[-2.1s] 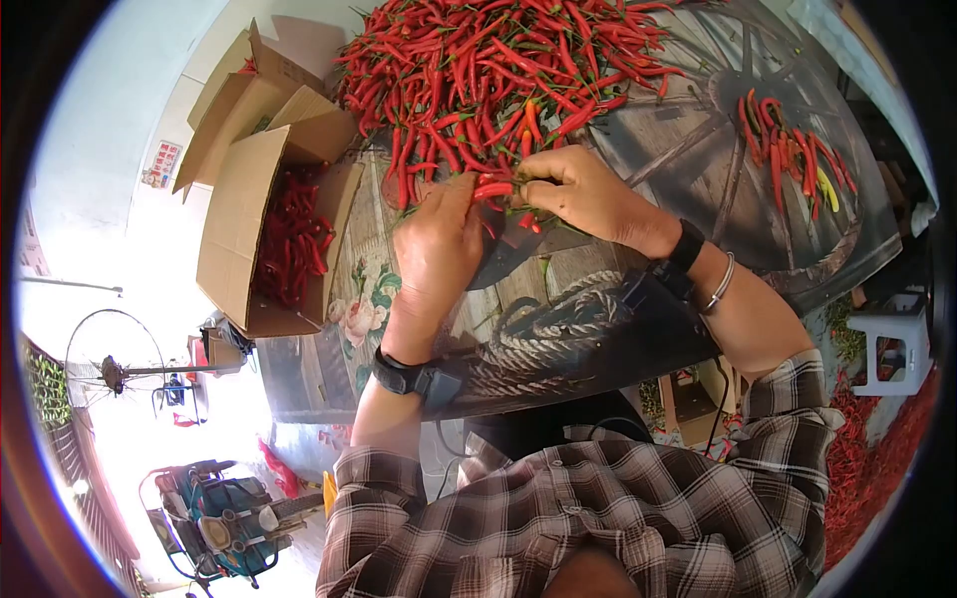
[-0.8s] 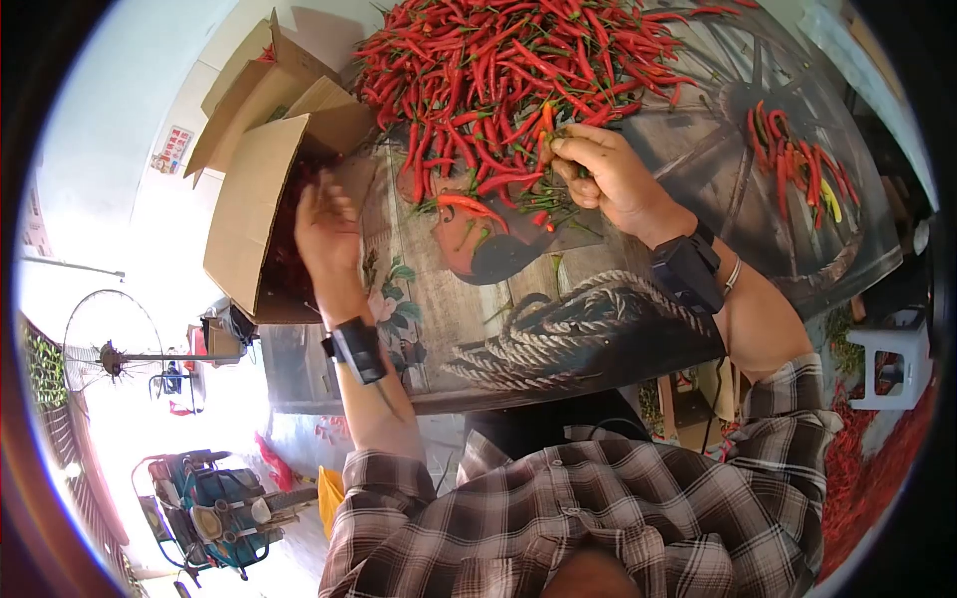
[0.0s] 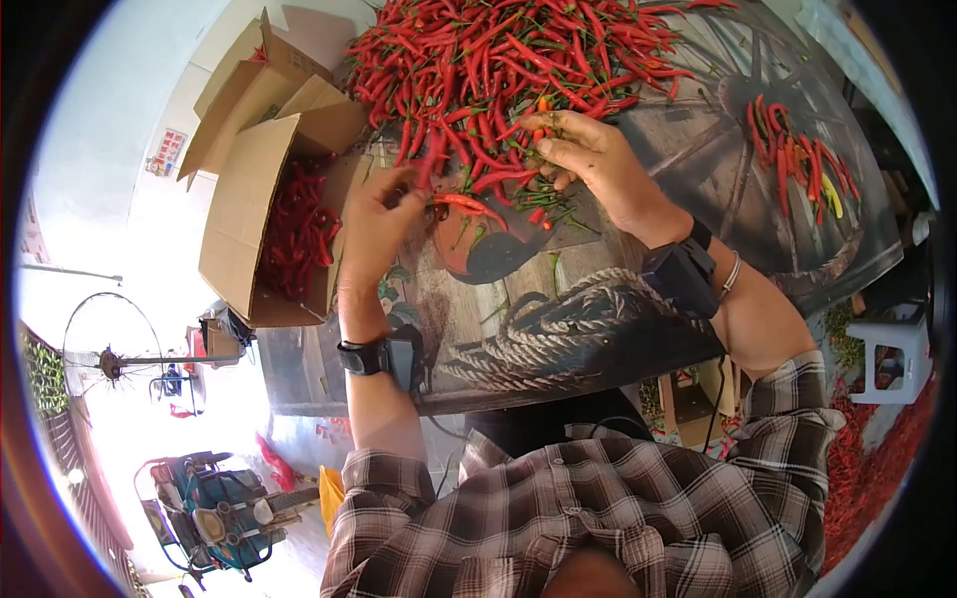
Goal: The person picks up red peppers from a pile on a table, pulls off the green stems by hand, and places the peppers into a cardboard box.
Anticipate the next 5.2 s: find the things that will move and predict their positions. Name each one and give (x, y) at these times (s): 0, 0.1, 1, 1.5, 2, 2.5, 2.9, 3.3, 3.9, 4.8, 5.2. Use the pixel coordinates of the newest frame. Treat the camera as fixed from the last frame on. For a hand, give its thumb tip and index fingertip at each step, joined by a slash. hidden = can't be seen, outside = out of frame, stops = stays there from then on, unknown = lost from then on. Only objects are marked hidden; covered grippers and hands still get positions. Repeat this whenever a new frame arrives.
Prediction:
small bunch of red peppers: (465, 203) (466, 203) (425, 156) (467, 163) (485, 176) (477, 172) (484, 173) (480, 173) (485, 174) (475, 172) (476, 172)
bunch of green pepper stems: (544, 130) (543, 131) (524, 160) hidden hidden hidden hidden hidden hidden (517, 208) (520, 208)
left hand: (417, 195)/(416, 174) (443, 207)/(444, 181) (426, 160)/(432, 162) (480, 174)/(483, 173) (480, 169)/(497, 191) (473, 168)/(490, 175) (465, 168)/(487, 184) (467, 169)/(490, 184) (484, 176)/(506, 182) (472, 169)/(494, 170) (466, 165)/(492, 169)
right hand: (546, 141)/(526, 127) (543, 140)/(525, 129) (533, 153)/(521, 163) (519, 202)/(529, 217) (520, 207)/(528, 217) (518, 191)/(522, 206) (519, 209)/(524, 219) (522, 211)/(519, 222) (531, 209)/(525, 221) (520, 224)/(523, 236) (523, 227)/(515, 234)

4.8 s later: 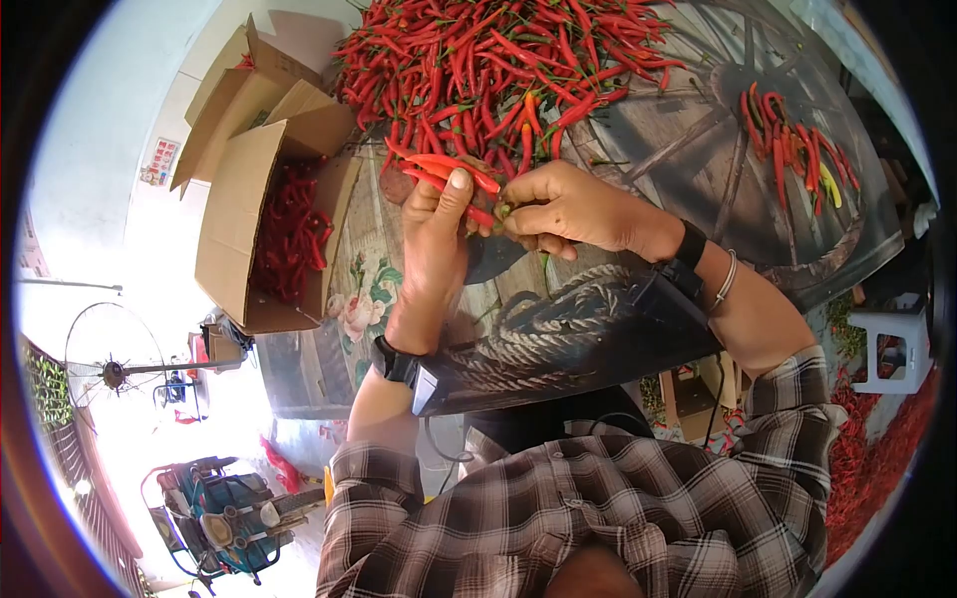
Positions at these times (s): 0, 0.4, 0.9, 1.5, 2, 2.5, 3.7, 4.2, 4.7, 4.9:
small bunch of red peppers: (453, 176) (452, 176) (315, 176) hidden hidden hidden hidden hidden hidden hidden
small bunch of red peppers: hidden hidden hidden hidden (402, 145) (494, 177) (478, 172) (478, 186) (503, 197) (498, 196)
bunch of green pepper stems: (504, 208) (507, 208) (516, 156) (530, 150) hidden hidden hidden hidden hidden hidden
left hand: (456, 170)/(480, 170) (451, 166)/(477, 169) (296, 186)/(305, 175) (369, 145)/(362, 139) (409, 162)/(400, 156) (485, 192)/(492, 183) (465, 184)/(475, 165) (482, 191)/(486, 186) (511, 208)/(513, 198) (507, 208)/(508, 201)
right hand: (508, 224)/(511, 236) (511, 227)/(503, 235) (522, 165)/(514, 179) (532, 127)/(524, 160) (532, 143)/(528, 139) (518, 178)/(499, 144) (515, 184)/(528, 183) (505, 199)/(518, 190) (518, 166)/(527, 181) (521, 148)/(516, 168)

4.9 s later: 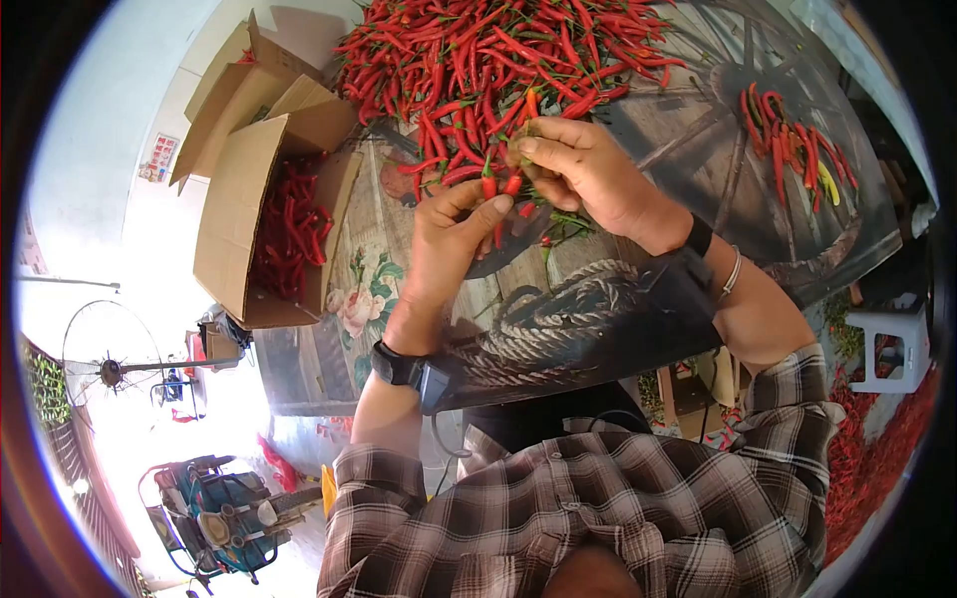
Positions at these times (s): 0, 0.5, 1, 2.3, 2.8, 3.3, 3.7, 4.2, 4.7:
small bunch of red peppers: (501, 190) (521, 216) (374, 169) (372, 171) (439, 180) (451, 177) (319, 180) hidden hidden
bunch of green pepper stems: (519, 149) (518, 190) (526, 133) (521, 150) hidden hidden hidden hidden hidden
left hand: (510, 202)/(510, 195) (531, 235)/(533, 225) (382, 173)/(392, 168) (392, 173)/(397, 170) (427, 170)/(452, 163) (476, 180)/(477, 175) (324, 187)/(315, 173) (426, 141)/(417, 142) (419, 140)/(413, 138)
right hand: (524, 142)/(519, 162) (509, 177)/(518, 196) (525, 136)/(519, 149) (519, 165)/(515, 177) (502, 205)/(500, 212) (517, 171)/(538, 193) (532, 130)/(553, 163) (529, 133)/(547, 160) (534, 135)/(549, 150)

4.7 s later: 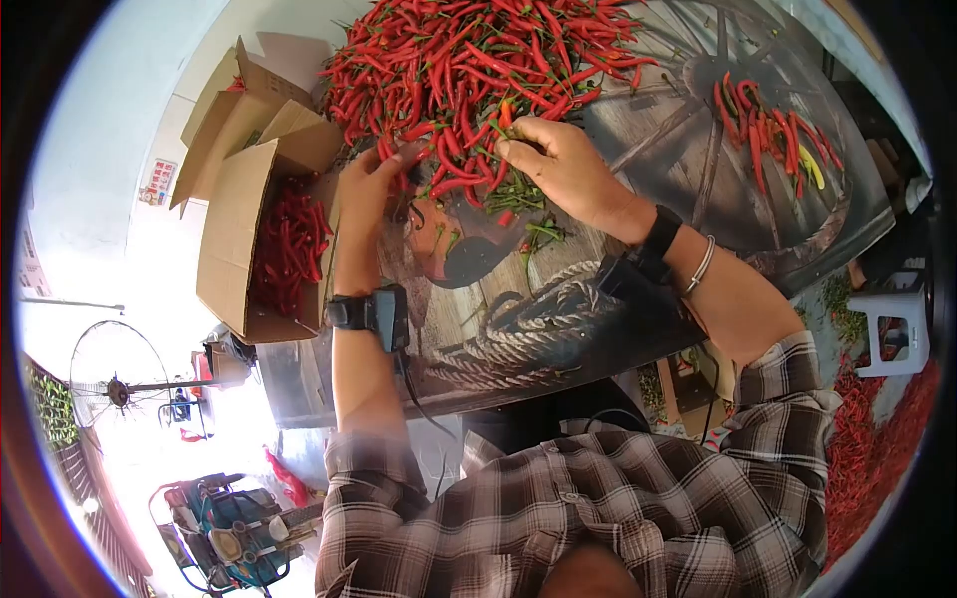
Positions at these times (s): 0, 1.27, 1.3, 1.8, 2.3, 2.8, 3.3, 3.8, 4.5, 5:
handful of red peppers: (392, 152) (462, 190) (464, 193) (468, 195) (412, 180) (432, 181) (445, 182) (437, 180) (442, 199) (367, 166)
bunch of green pepper stems: hidden hidden hidden hidden hidden hidden hidden hidden (475, 217) (500, 149)
left hand: (402, 157)/(397, 155) (438, 181)/(457, 169) (442, 184)/(461, 171) (443, 186)/(462, 174) (384, 176)/(396, 162) (391, 181)/(404, 163) (417, 181)/(430, 164) (406, 178)/(420, 163) (413, 178)/(430, 171) (370, 176)/(381, 167)
right hand: (505, 146)/(522, 159) (484, 185)/(482, 202) (484, 190)/(481, 205) (484, 205)/(476, 208) (487, 187)/(480, 202) (475, 190)/(485, 190) (488, 200)/(504, 207) (482, 201)/(483, 213) (482, 217)/(477, 230) (489, 169)/(489, 175)

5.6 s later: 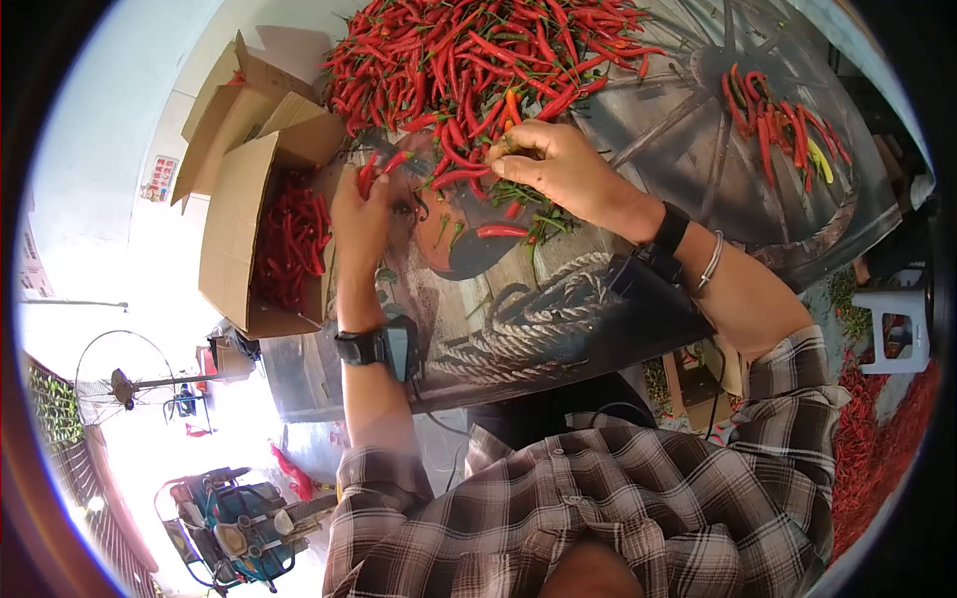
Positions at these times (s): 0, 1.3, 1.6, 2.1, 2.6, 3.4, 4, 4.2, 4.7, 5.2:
handful of red peppers: (371, 173) (434, 186) (410, 177) (413, 182) (407, 172) (431, 177) (434, 181) (459, 190) (331, 213) hidden
bunch of green pepper stems: (504, 149) (479, 184) (493, 150) (497, 153) (491, 163) hidden hidden hidden hidden hidden
left hand: (382, 174)/(376, 174) (445, 196)/(459, 189) (433, 175)/(425, 161) (427, 192)/(414, 180) (418, 173)/(432, 176) (468, 176)/(461, 170) (469, 177)/(465, 174) (485, 188)/(474, 177) (334, 219)/(320, 200) (328, 245)/(330, 226)
right hand: (498, 165)/(498, 165) (485, 187)/(483, 205) (496, 152)/(501, 166) (501, 162)/(508, 158) (487, 183)/(492, 184) (501, 159)/(518, 171) (486, 205)/(502, 211) (493, 197)/(507, 206) (498, 162)/(532, 176) (496, 167)/(527, 178)

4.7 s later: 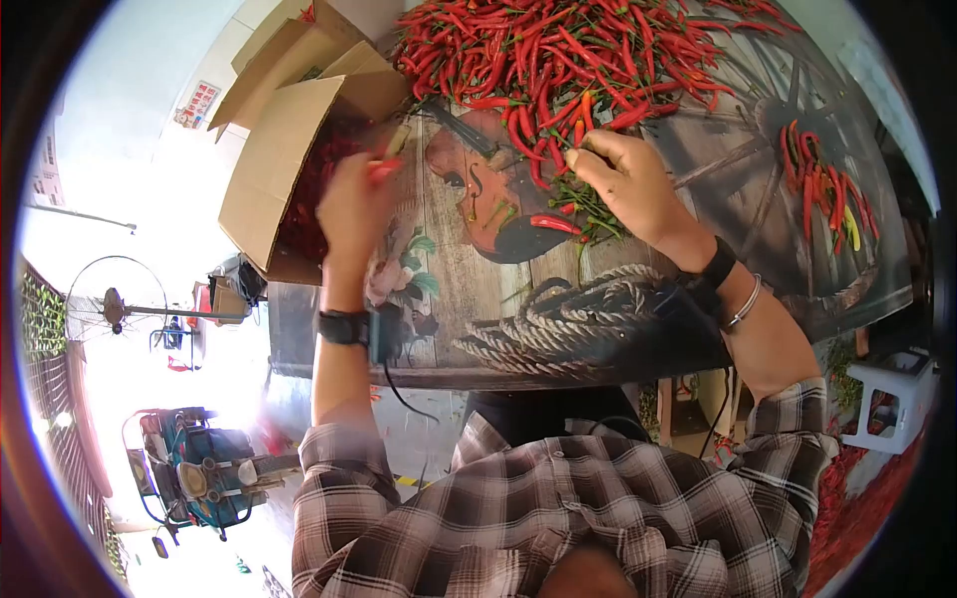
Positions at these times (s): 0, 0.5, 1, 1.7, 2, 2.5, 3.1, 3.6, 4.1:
single red pepper: (555, 223) (555, 223) (555, 223) (549, 184) (544, 190) (544, 168) (789, 121) hidden hidden
small curved red pepper: hidden hidden hidden (388, 187) (388, 187) (388, 184) hidden hidden (375, 240)
left hand: (384, 176)/(373, 153) (369, 201)/(374, 183) (355, 170)/(356, 153) (530, 197)/(522, 184) (525, 206)/(519, 191) (384, 199)/(374, 181) (325, 205)/(309, 190) (418, 161)/(416, 148) (523, 130)/(493, 96)
right hand: (575, 156)/(602, 178) (571, 160)/(596, 179) (575, 153)/(593, 166) (569, 155)/(581, 146) (558, 201)/(565, 186) (568, 176)/(578, 171) (799, 134)/(807, 132) (642, 66)/(626, 72) (614, 87)/(605, 110)

